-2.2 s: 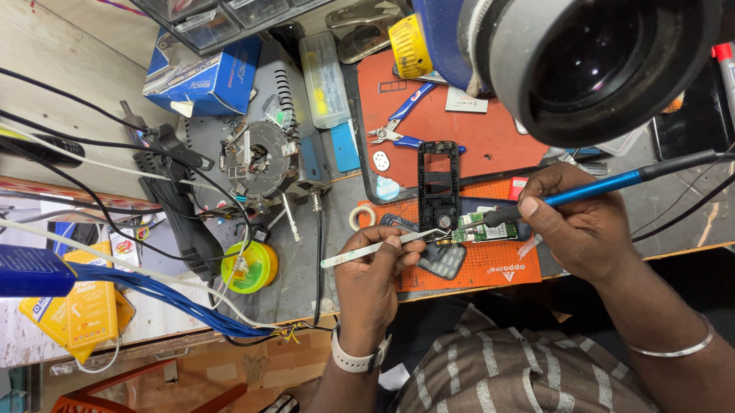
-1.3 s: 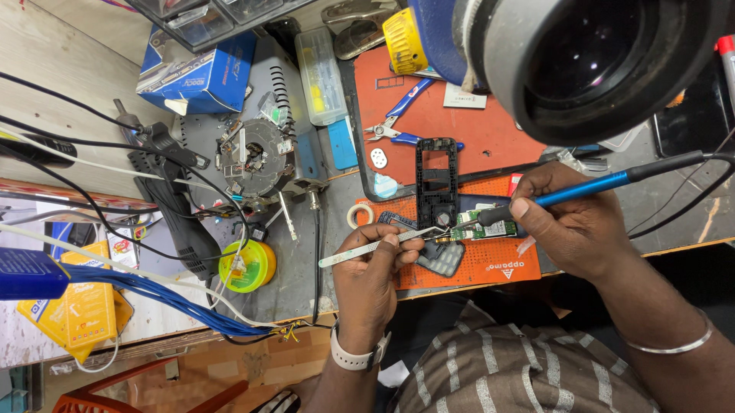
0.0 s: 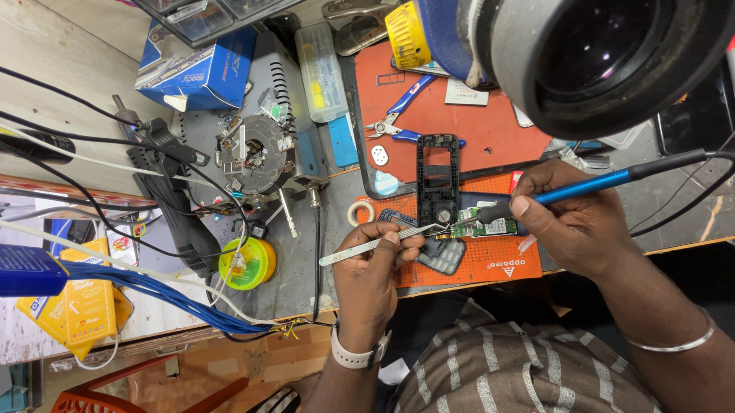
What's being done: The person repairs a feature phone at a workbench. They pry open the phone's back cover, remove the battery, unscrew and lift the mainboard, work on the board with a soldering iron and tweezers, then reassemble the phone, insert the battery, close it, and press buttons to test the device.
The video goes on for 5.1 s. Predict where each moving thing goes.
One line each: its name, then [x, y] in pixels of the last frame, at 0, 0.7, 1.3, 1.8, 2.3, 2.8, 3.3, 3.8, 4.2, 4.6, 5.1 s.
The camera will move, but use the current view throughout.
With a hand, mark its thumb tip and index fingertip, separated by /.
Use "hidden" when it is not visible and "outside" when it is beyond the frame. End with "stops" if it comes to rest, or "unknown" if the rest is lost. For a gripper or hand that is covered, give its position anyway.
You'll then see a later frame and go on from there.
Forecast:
blue soldering iron: [583, 187] [586, 188] [603, 181] [725, 131] outside outside hidden hidden hidden hidden hidden
curved metal tweezers: [377, 243] [377, 243] [377, 242] [377, 235] [377, 236] [375, 232] [353, 259] [299, 262] [330, 253] hidden hidden
black phone inner frame: [438, 180] [438, 180] [438, 180] [438, 180] [438, 180] [438, 180] [438, 180] [438, 180] [438, 180] [438, 180] [435, 155]
left hand: [391, 233]/[394, 226] [391, 232]/[395, 225] [394, 228]/[397, 222] [388, 211]/[391, 206] [377, 208]/[381, 202] [377, 205]/[380, 199] [369, 227]/[373, 218] [334, 219]/[330, 200] [356, 229]/[345, 194] [416, 184]/[393, 158] [423, 155]/[406, 132]
right hand: [516, 204]/[522, 204] [519, 204]/[523, 203] [531, 192]/[534, 190] [673, 125]/[668, 137] outside/[703, 41] outside outside outside [514, 196]/[519, 151] [505, 200]/[510, 141] outside/[559, 339]

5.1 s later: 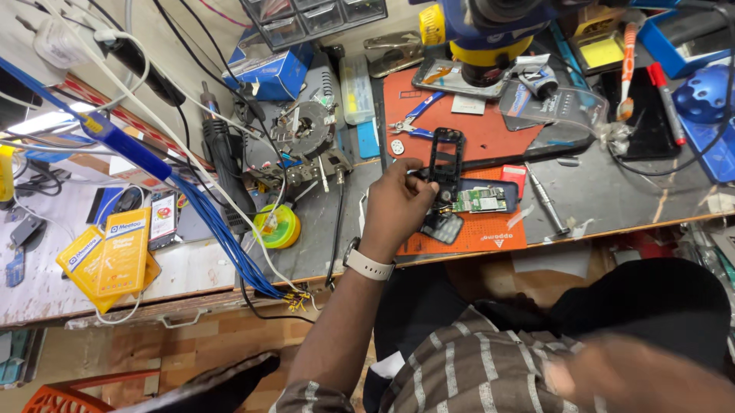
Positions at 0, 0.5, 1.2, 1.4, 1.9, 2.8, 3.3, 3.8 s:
black phone inner frame: [446, 168] [455, 159] [450, 153] [443, 147] [412, 128] [454, 178] [447, 189] [465, 227]
green phone mainboard with screen: [479, 201] [477, 198] [458, 191] [455, 187] [432, 170] [466, 231] [461, 245] [484, 232]
small black speaker cover: [432, 220] [432, 220] [423, 214] [446, 203] [500, 177] [490, 178] stops
left hand: [433, 185]/[419, 166] [438, 170]/[430, 157] [420, 157]/[421, 152] [411, 152]/[413, 147] [370, 145]/[373, 141] [412, 176]/[418, 171] [406, 180]/[415, 174] [417, 188]/[437, 185]
right hand: [563, 411]/[548, 336] [515, 270]/[528, 237] [420, 232]/[435, 222] [449, 227]/[452, 218] [511, 171]/[510, 163] [456, 238]/[464, 193] [474, 239]/[477, 211] [499, 210]/[494, 194]

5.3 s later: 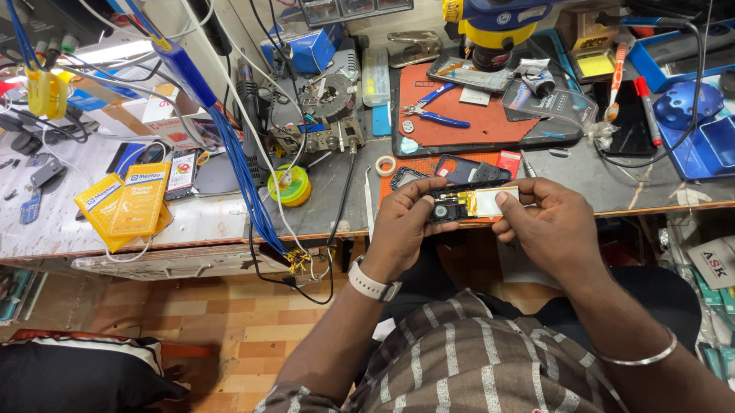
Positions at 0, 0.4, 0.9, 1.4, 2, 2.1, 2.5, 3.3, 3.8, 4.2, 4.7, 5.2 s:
black phone inner frame: [469, 204] [467, 202] [469, 202] [471, 196] [461, 202] [462, 205] [474, 218] [482, 225] [484, 212] [481, 213] [485, 217] [471, 221]
green phone mainboard with screen: [485, 203] [483, 201] [487, 200] [484, 198] [471, 215] [471, 218] [479, 233] [486, 233] [485, 220] [483, 221] [488, 231] [474, 240]
left hand: [433, 196]/[446, 184] [431, 197]/[447, 182] [441, 203]/[451, 181] [445, 201]/[441, 170] [454, 203]/[456, 198] [454, 205]/[458, 202] [464, 215]/[469, 218] [462, 207]/[479, 215] [474, 246]/[480, 227] [473, 244]/[475, 224] [466, 239]/[473, 218] [461, 228]/[466, 224]
right hand: [501, 198]/[500, 191] [498, 196]/[499, 185] [501, 196]/[516, 181] [503, 199]/[500, 190] [490, 250]/[489, 208] [490, 253]/[487, 215] [500, 265]/[494, 227] [506, 216]/[504, 204] [489, 247]/[484, 229] [488, 248]/[484, 231] [489, 256]/[482, 238] [485, 267]/[470, 246]

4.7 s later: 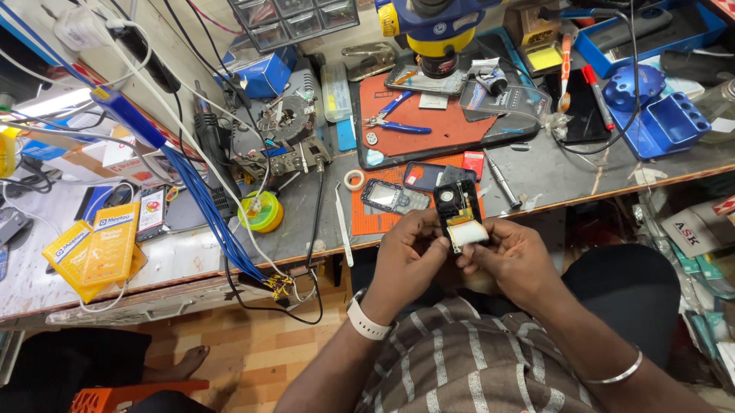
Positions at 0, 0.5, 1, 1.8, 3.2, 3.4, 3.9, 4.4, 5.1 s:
black phone inner frame: [459, 215] [447, 220] [454, 233] [452, 241] [435, 221] [433, 223] [442, 223] [449, 222] [454, 236]
green phone mainboard with screen: [464, 228] [452, 239] [457, 250] [458, 258] [444, 236] [441, 238] [452, 240] [458, 240] [460, 252]
small black speaker cover: [458, 177] [458, 177] [458, 177] [458, 177] [463, 185] [467, 189] [472, 192] [431, 205] [444, 215]
left hand: [443, 240]/[447, 218] [438, 229]/[442, 224] [445, 241]/[448, 237] [445, 239]/[449, 239] [425, 217]/[432, 213] [422, 219]/[429, 216] [435, 221]/[442, 215] [443, 224]/[450, 206] [444, 221]/[453, 225]
right hand: [470, 253]/[461, 236] [467, 264]/[450, 244] [474, 224]/[466, 216] [463, 220]/[459, 212] [471, 196]/[453, 177] [471, 188]/[470, 173] [494, 201]/[492, 192] [457, 214]/[445, 203] [459, 216]/[452, 198]

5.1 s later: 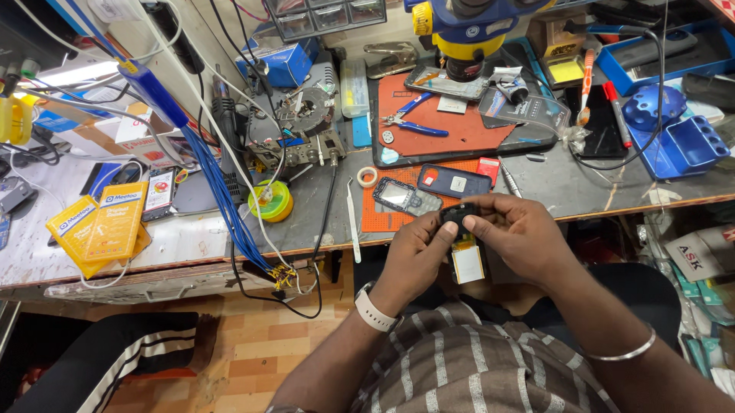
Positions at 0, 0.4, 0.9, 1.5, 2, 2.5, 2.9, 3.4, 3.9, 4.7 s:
black phone inner frame: [462, 241] [463, 247] [464, 249] [466, 246] [468, 247] [472, 254] [470, 251] [468, 245] stops
green phone mainboard with screen: [466, 257] [467, 263] [470, 266] [473, 264] [475, 264] [478, 270] [476, 267] [474, 263] stops
small black speaker cover: [457, 218] [457, 224] [458, 225] [486, 234] [494, 217] [465, 230] [462, 225] hidden hidden [494, 236]
left hand: [452, 225]/[461, 230] [449, 224]/[458, 234] [449, 227]/[459, 237] [460, 246]/[460, 239] [460, 247]/[460, 243] [464, 254]/[472, 236] [459, 239]/[464, 243] [460, 238]/[466, 230] [458, 235]/[465, 229] [454, 232]/[460, 223]
right hand: [468, 221]/[462, 203] [470, 226]/[464, 213] [467, 235]/[469, 211] [494, 232]/[505, 217] [502, 227]/[502, 211] [473, 229]/[468, 216] [472, 224]/[472, 210] [486, 253]/[475, 224] [476, 260]/[461, 229] [486, 226]/[481, 228]

